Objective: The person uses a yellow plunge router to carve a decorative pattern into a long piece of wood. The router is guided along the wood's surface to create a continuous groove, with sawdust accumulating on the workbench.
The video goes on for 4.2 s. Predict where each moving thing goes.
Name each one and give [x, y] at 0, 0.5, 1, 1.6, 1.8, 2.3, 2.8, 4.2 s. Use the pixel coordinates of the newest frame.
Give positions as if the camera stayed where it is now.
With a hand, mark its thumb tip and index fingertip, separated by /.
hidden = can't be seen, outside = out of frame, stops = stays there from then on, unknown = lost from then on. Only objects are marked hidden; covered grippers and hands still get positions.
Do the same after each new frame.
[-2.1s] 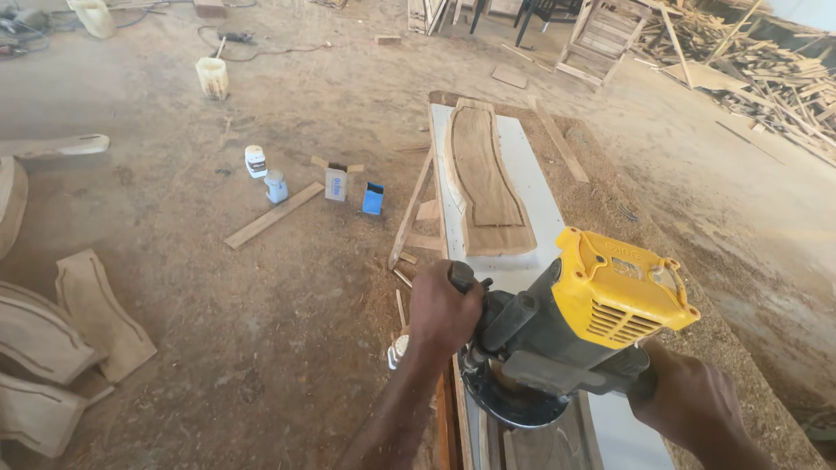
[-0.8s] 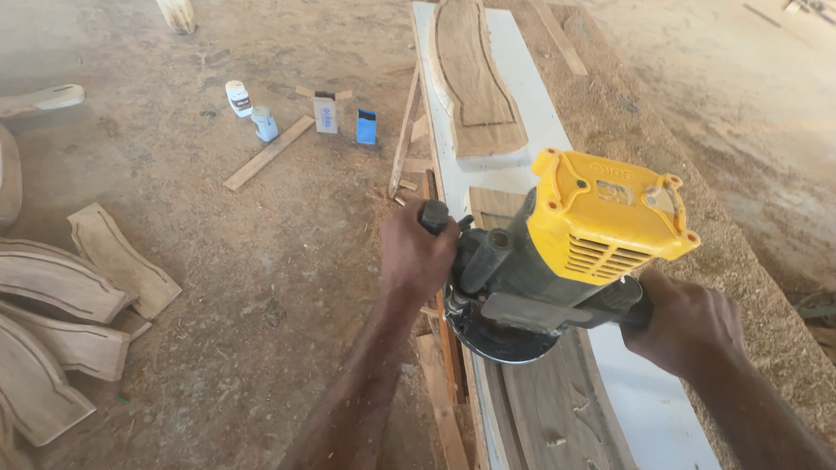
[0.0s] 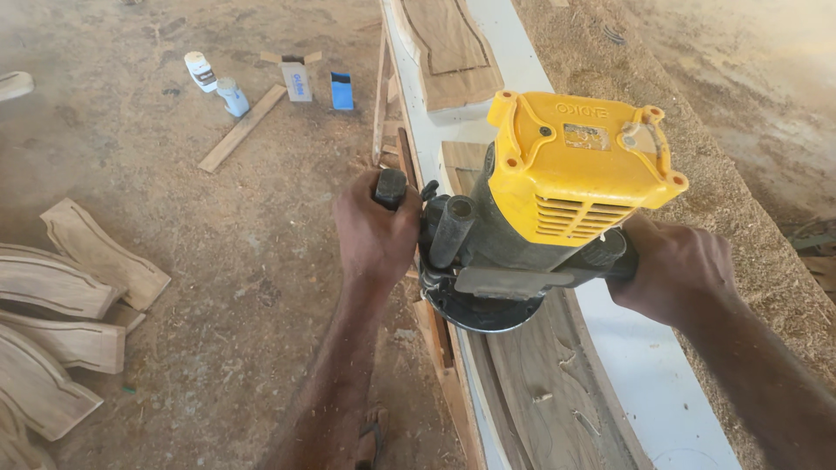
yellow and black plunge router: [532, 215] [551, 219] [562, 219] [571, 220] [572, 220] [562, 213] [549, 206] [521, 186]
left hand: [406, 192]/[399, 205] [409, 204]/[408, 218] [414, 218]/[409, 230] [419, 232]/[419, 241] [424, 239]/[419, 247] [420, 230]/[417, 238] [407, 218]/[406, 230] [402, 171]/[398, 181]
right hand: [612, 272]/[618, 240] [627, 256]/[642, 251] [631, 248]/[627, 190] [619, 213]/[596, 183] [618, 209]/[595, 177] [602, 216]/[584, 180] [620, 236]/[625, 210] [608, 260]/[623, 235]

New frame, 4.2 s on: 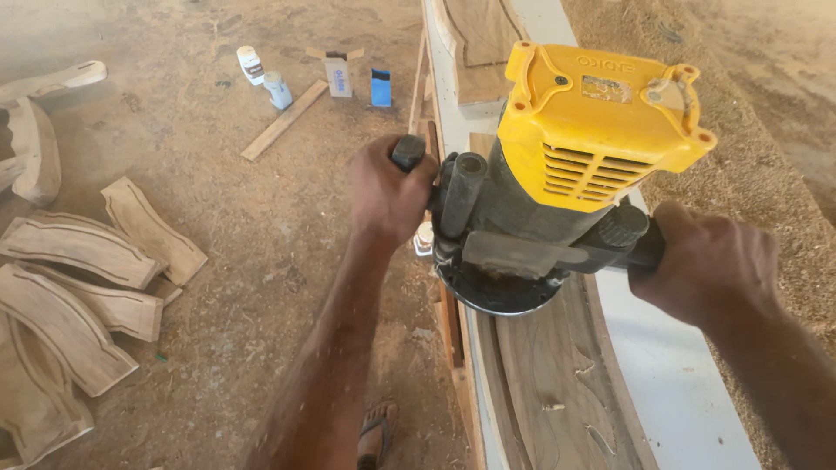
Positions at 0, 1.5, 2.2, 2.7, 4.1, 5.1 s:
yellow and black plunge router: [551, 185] [580, 219] [583, 238] [576, 238] [591, 256] [555, 196]
left hand: [427, 162]/[422, 173] [435, 191]/[429, 199] [416, 219]/[411, 231] [404, 224]/[400, 236] [410, 240]/[405, 247] [421, 174]/[412, 185]
right hand: [643, 272]/[663, 246] [663, 288]/[676, 257] [678, 295]/[706, 285] [684, 279]/[687, 251] [681, 309]/[662, 239] [651, 301]/[683, 283]

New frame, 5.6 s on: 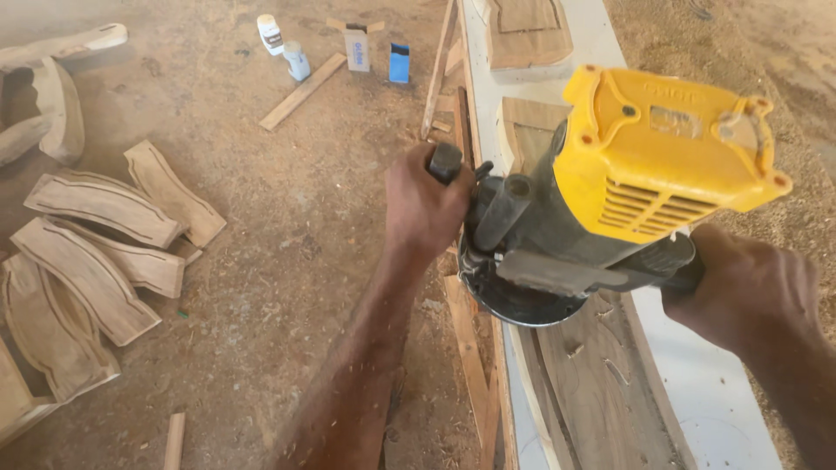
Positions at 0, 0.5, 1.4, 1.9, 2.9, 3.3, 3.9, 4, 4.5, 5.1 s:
yellow and black plunge router: [598, 202] [609, 232] [609, 196] [608, 236] [622, 237] [606, 218] [610, 247] [605, 247] [587, 246] [604, 196]
left hand: [460, 169]/[454, 178] [465, 197]/[455, 200] [466, 160]/[457, 162] [472, 199]/[461, 203] [468, 191]/[460, 196] [467, 180]/[457, 184] [485, 203]/[476, 206] [482, 203]/[475, 208] [474, 198]/[462, 210] [470, 159]/[462, 167]
right hand: [670, 288]/[690, 261] [680, 310]/[700, 288] [681, 286]/[703, 260] [677, 309]/[697, 284] [697, 311]/[716, 294] [684, 298]/[700, 268] [684, 306]/[704, 293] [678, 311]/[701, 297] [675, 319]/[696, 313] [680, 288]/[708, 269]

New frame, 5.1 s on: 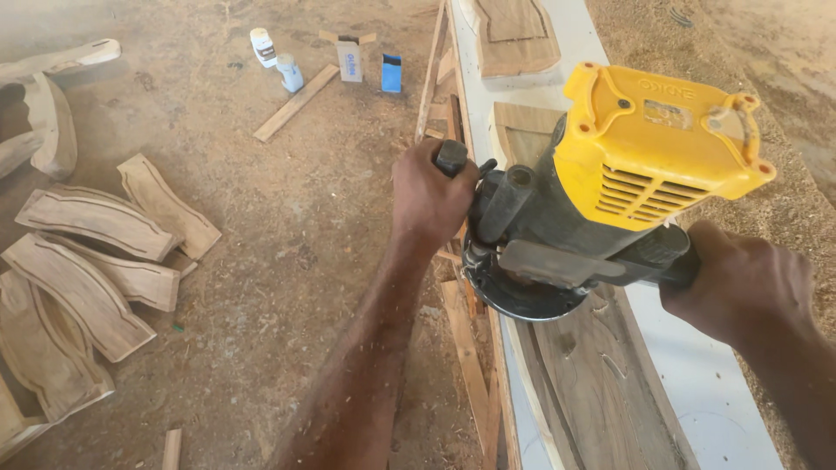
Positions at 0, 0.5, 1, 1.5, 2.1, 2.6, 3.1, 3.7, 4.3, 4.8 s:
yellow and black plunge router: [596, 196] [578, 186] [575, 165] [579, 190] [575, 179] [577, 183] [583, 189] [592, 196] [596, 195] [582, 158]
left hand: [467, 164]/[459, 171] [468, 157]/[460, 165] [463, 139]/[454, 150] [468, 157]/[460, 165] [469, 146]/[461, 154] [474, 146]/[467, 150] [478, 152]/[472, 157] [485, 158]/[474, 156] [487, 154]/[478, 154] [480, 124]/[473, 128]
right hand: [671, 283]/[697, 264] [654, 267]/[671, 251] [646, 245]/[666, 230] [656, 266]/[673, 252] [649, 258]/[665, 242] [652, 248]/[667, 244] [650, 259]/[667, 245] [658, 269]/[676, 258] [664, 264]/[685, 259] [653, 226]/[667, 227]

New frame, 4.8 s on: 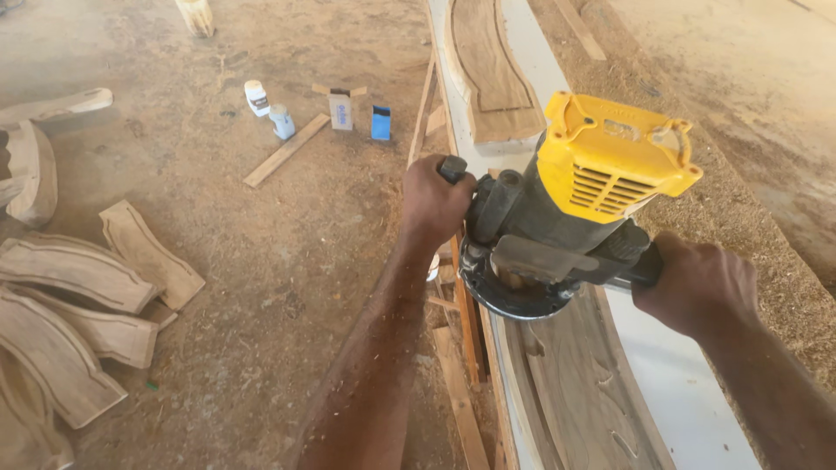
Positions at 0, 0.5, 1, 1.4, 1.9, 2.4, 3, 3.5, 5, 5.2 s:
yellow and black plunge router: [570, 208] [571, 250] [594, 238] [604, 239] [606, 243] [610, 242] [589, 239] [565, 232] [589, 248] [588, 249]
left hand: [467, 177]/[460, 180] [465, 211]/[457, 211] [485, 199]/[477, 202] [490, 202]/[480, 205] [486, 208]/[478, 210] [488, 211]/[479, 214] [476, 203]/[467, 202] [464, 193]/[456, 201] [469, 213]/[459, 219] [467, 216]/[457, 218]
right hand: [645, 274]/[659, 274] [652, 322]/[664, 306] [669, 323]/[688, 313] [675, 319]/[697, 310] [676, 317]/[689, 297] [680, 300]/[697, 290] [663, 314]/[683, 300] [650, 320]/[670, 308] [668, 326]/[686, 306] [671, 334]/[684, 303]

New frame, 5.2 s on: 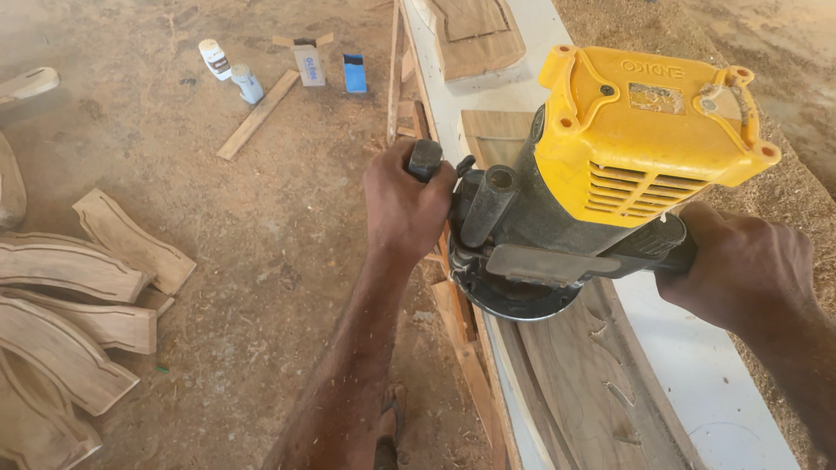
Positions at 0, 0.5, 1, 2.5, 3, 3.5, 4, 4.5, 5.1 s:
yellow and black plunge router: [579, 189] [567, 230] [595, 238] [484, 218] [467, 211] [473, 202] [481, 198] [492, 192] [496, 186]
left hand: [441, 167]/[432, 171] [420, 203]/[413, 213] [428, 210]/[421, 216] [385, 201]/[381, 205] [383, 192]/[373, 195] [382, 184]/[377, 192] [385, 179]/[383, 187] [394, 169]/[392, 177] [399, 162]/[396, 170]
right hand: [669, 270]/[683, 236] [666, 289]/[672, 254] [682, 300]/[704, 286] [625, 282]/[636, 254] [615, 279]/[626, 249] [619, 266]/[628, 241] [621, 259]/[632, 236] [624, 251]/[636, 230] [626, 250]/[637, 228]

